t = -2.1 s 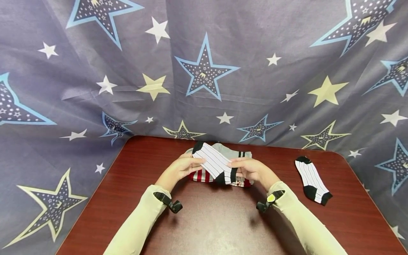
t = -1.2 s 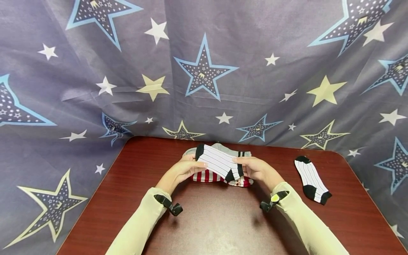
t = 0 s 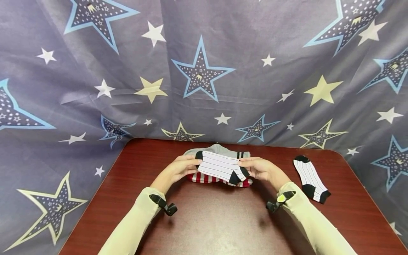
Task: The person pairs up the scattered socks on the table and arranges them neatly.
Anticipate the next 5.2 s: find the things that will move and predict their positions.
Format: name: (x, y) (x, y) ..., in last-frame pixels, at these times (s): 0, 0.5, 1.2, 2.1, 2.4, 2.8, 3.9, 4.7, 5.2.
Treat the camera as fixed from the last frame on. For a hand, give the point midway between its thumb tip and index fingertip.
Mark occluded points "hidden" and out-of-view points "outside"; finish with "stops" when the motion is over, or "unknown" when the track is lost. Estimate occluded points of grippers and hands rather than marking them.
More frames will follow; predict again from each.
white pinstriped sock with black heel and toe: (221, 166) (222, 172) (220, 182) (220, 191) (219, 193) (219, 193) stops
left hand: (197, 161) (195, 168) (194, 181) (192, 185) (191, 186) (191, 186) stops
right hand: (232, 162) (233, 164) (231, 173) (231, 181) (232, 183) stops

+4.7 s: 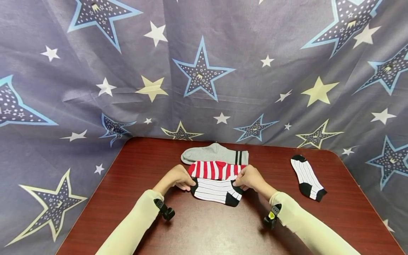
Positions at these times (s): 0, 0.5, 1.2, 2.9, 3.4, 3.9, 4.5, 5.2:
white pinstriped sock with black heel and toe: (215, 191) (215, 193) (214, 196) (227, 191) stops
left hand: (189, 183) (188, 183) (184, 175) (279, 169) (284, 171) stops
right hand: (230, 183) (230, 183) (232, 180) (302, 151) unknown

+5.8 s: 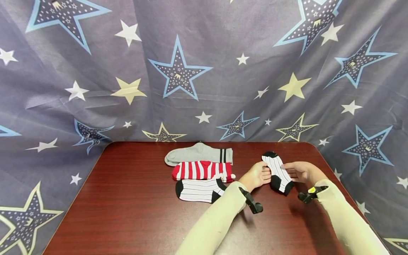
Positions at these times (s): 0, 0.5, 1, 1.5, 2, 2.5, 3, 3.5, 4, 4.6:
white pinstriped sock with black heel and toe: (277, 172) (276, 172) (274, 170) (271, 167) (265, 163) (253, 155) (246, 152) (239, 150) (234, 149) (227, 150)
left hand: (263, 166) (262, 166) (264, 163) (262, 160) (257, 155) (247, 149) (234, 147) (226, 148) (216, 148) (205, 146)
right hand: (275, 168) (272, 169) (269, 166) (265, 162) (258, 158) (249, 159) (248, 157) (246, 153) (245, 150) (240, 151)

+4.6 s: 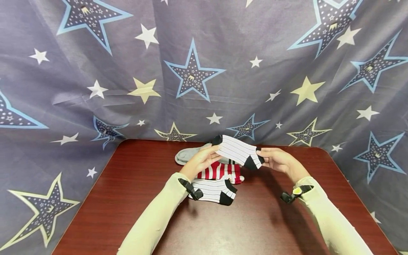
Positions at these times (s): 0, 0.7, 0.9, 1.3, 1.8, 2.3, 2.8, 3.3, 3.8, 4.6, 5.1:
white pinstriped sock with black heel and toe: (237, 151) (231, 153) (228, 153) (224, 155) (219, 159) (215, 166) (212, 173) (211, 179) (210, 183) (209, 186) (210, 188)
left hand: (215, 146) (205, 147) (203, 148) (197, 149) (192, 150) (187, 160) (183, 166) (182, 172) (181, 176) (181, 180) (181, 182)
right hand: (250, 152) (246, 150) (244, 150) (240, 153) (236, 157) (233, 161) (230, 168) (228, 175) (226, 178) (225, 182) (225, 183)

